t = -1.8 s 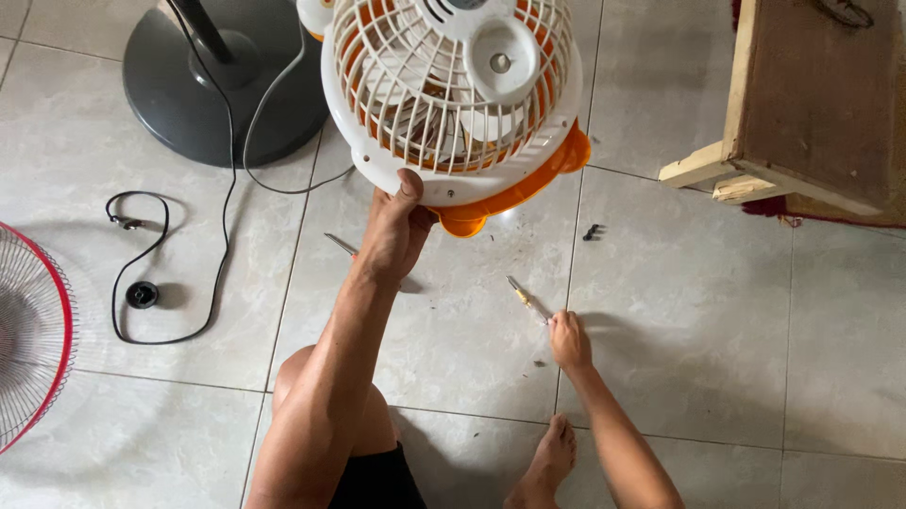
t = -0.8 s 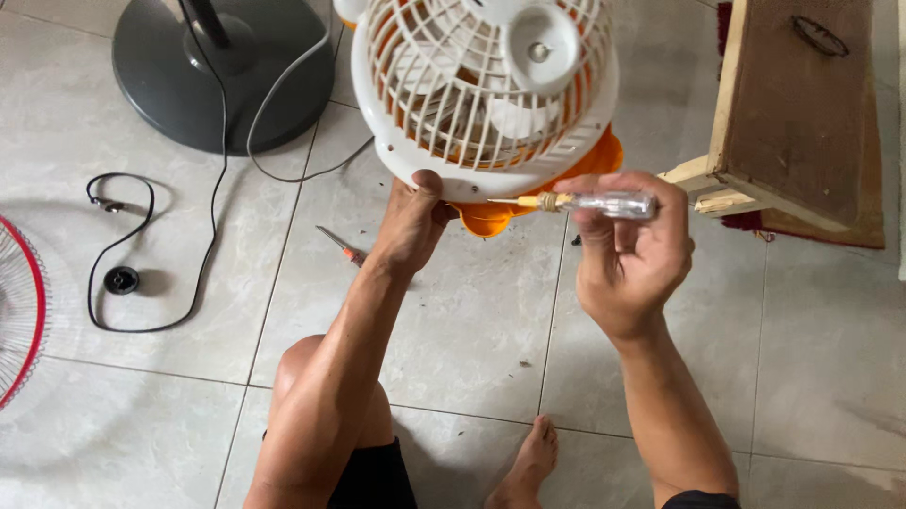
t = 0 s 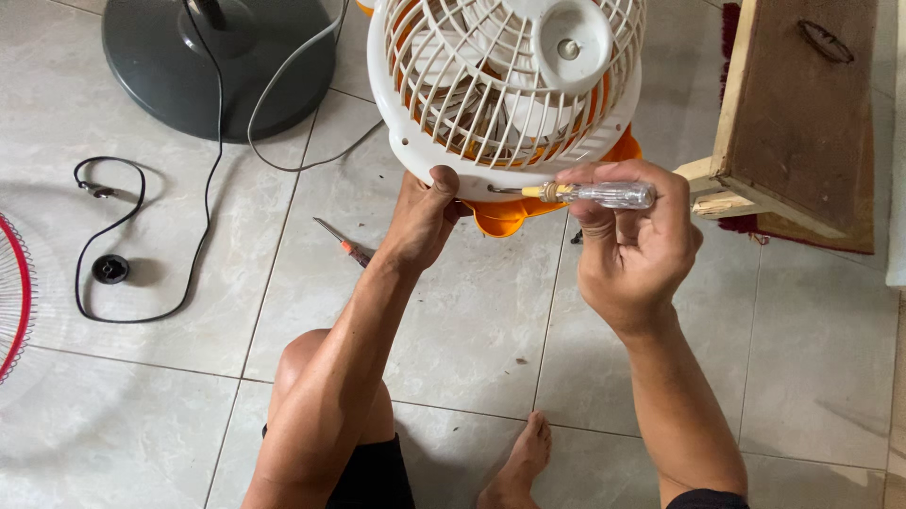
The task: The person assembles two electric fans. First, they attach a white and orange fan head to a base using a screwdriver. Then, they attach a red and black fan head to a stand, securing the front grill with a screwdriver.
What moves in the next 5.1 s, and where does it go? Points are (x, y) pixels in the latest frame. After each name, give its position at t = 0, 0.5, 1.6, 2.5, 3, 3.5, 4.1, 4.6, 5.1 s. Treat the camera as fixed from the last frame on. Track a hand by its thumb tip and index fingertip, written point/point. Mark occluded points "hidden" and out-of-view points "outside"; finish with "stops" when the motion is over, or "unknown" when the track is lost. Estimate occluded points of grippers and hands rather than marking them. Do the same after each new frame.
white and orange small fan: (504, 79) (504, 79) (516, 89) (535, 106) (521, 96) (532, 102) (533, 104) (516, 100) (514, 104)
clear and yellow screwdriver: (578, 194) (567, 184) (516, 163) (520, 190) (518, 201) hidden hidden hidden (528, 206)
left hand: (439, 174)/(474, 141) (444, 174)/(475, 142) (466, 170)/(480, 149) (484, 182)/(493, 172) (482, 195)/(484, 161) (493, 200)/(496, 166) (495, 200)/(501, 184) stops
right hand: (575, 200)/(607, 173) (556, 187)/(582, 149) (515, 165)/(520, 121) (523, 176)/(522, 132) (574, 206)/(571, 200) (553, 195)/(555, 179) (574, 220)/(570, 206) (567, 217)/(594, 207) (578, 211)/(594, 203)

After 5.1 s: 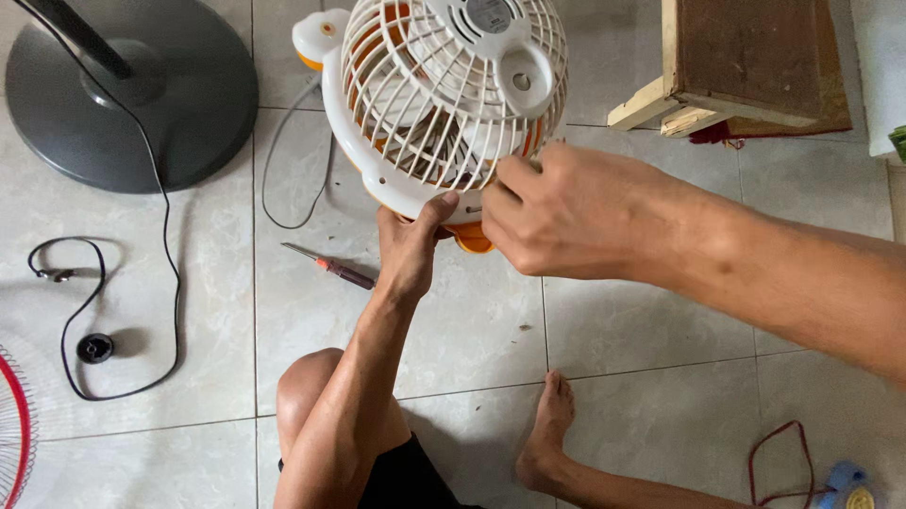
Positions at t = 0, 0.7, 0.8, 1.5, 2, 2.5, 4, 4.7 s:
white and orange small fan: (444, 102) (446, 107) (447, 108) (458, 120) (435, 140) (440, 142) (444, 154) (352, 144)
clear and yellow screwdriver: (477, 209) (500, 215) (499, 219) (492, 215) (503, 207) (530, 208) (493, 196) (464, 275)
left hand: (448, 197)/(449, 187) (455, 204)/(452, 194) (458, 206)/(454, 196) (464, 208)/(456, 192) (449, 206)/(442, 197) (455, 210)/(447, 208) (439, 194)/(419, 172) (315, 165)/(303, 157)
right hand: (528, 203)/(541, 193) (522, 223)/(545, 235) (524, 226)/(537, 231) (553, 206)/(559, 190) (532, 197)/(552, 203) (543, 197)/(554, 202) (478, 214)/(493, 197) (460, 279)/(465, 277)

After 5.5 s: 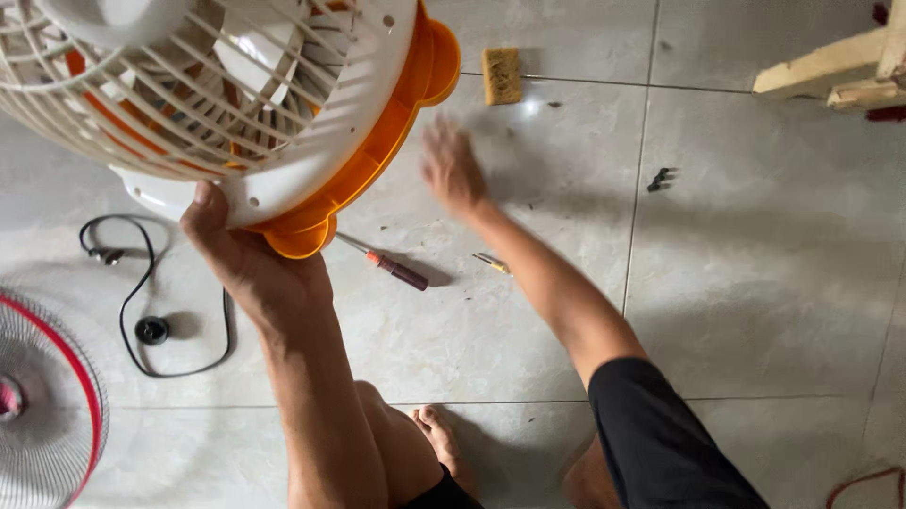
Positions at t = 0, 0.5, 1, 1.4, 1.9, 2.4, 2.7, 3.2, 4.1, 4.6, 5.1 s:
white and orange small fan: (226, 99) (284, 39) (322, 47) (376, 49) (390, 64) (369, 76) (345, 72) (400, 63) (484, 68) (474, 63) (429, 37)
small black three-pronged plastic piece: (660, 180) (660, 180) (660, 180) (633, 190) (597, 205) (557, 220) (561, 230) (541, 211) (558, 265) stops
left hand: (203, 199)/(211, 135) (261, 186)/(259, 126) (281, 185)/(272, 140) (361, 183)/(316, 148) (325, 166)/(339, 123) (317, 175)/(332, 126) (302, 178)/(318, 130) (359, 185)/(345, 146) (307, 159)/(386, 165) (381, 179)/(357, 124) (418, 186)/(413, 120)
right hand: (420, 157)/(426, 122) (439, 162)/(457, 122) (534, 104)/(556, 71) (596, 78)/(635, 47) (601, 207)/(622, 183) (565, 220)/(557, 213) (569, 236)/(564, 220) (542, 219)/(543, 210) (541, 107)/outside unknown

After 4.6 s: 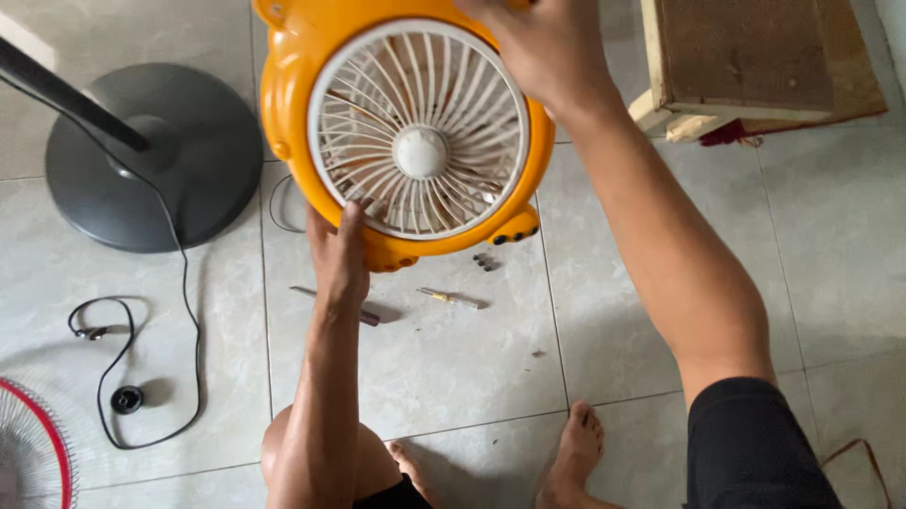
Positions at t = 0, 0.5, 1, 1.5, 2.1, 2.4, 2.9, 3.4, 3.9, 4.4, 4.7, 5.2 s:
white and orange small fan: (411, 127) (381, 117) (355, 104) (318, 104) (333, 108) (338, 110) (344, 110) (337, 115) (339, 113) (328, 110) (320, 108) (318, 105)
small black three-pronged plastic piece: (484, 262) (484, 262) (480, 269) (427, 246) (394, 251) (406, 242) (382, 251) (372, 260) (370, 257) (372, 248) (371, 245) (397, 249)
left hand: (350, 205)/(332, 174) (377, 207)/(372, 168) (356, 200)/(350, 168) (337, 199)/(338, 175) (346, 201)/(351, 178) (344, 204)/(344, 174) (349, 202)/(354, 181) (344, 201)/(350, 183) (344, 199)/(348, 178) (343, 199)/(344, 184) (344, 201)/(349, 184) (341, 200)/(354, 190)

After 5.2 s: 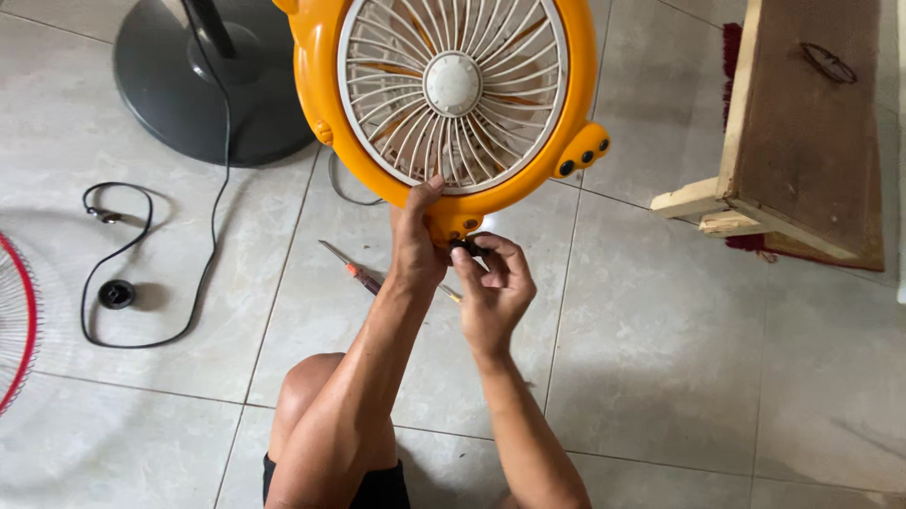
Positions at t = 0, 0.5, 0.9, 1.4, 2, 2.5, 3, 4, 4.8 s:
white and orange small fan: (446, 88) (484, 95) (482, 94) (541, 117) (582, 111) (564, 111) (694, 234) (712, 327) (654, 323)
small black three-pronged plastic piece: (471, 246) (471, 259) (478, 257) hidden hidden hidden hidden hidden (504, 320)
left hand: (434, 183)/(442, 177) (437, 190)/(450, 185) (428, 184)/(455, 179) (452, 205)/(471, 183) (501, 224)/(486, 189) (496, 240)/(485, 213) (610, 314)/(539, 237) (638, 357)/(610, 321) (340, 264)/(352, 248)
right hand: (461, 253)/(476, 243) (479, 245)/(473, 229) (491, 232)/(485, 231) (485, 260)/(474, 252) (498, 239)/(482, 217) (538, 235)/(494, 220) (608, 279)/(573, 243) (686, 402)/(663, 397) (493, 316)/(502, 312)

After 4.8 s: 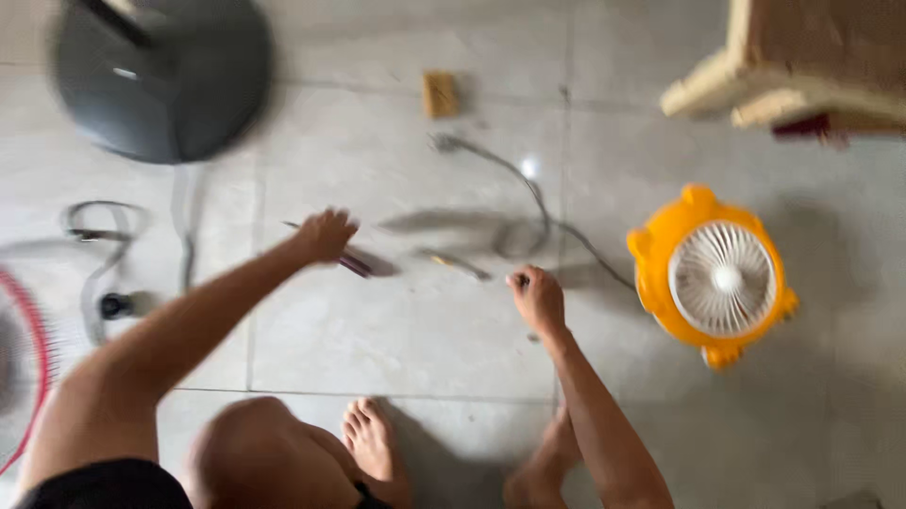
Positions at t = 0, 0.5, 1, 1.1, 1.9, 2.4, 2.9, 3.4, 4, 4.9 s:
maroon and orange screwdriver: (347, 260) (319, 251) (303, 283) (309, 305) hidden hidden hidden hidden hidden hidden
left hand: (348, 245)/(357, 227) (314, 244)/(304, 237) (291, 280)/(293, 265) (292, 295)/(288, 274) unknown
right hand: (508, 277)/(518, 272) (422, 236)/(433, 216) (302, 213)/(301, 191) (285, 200)/(286, 175) unknown

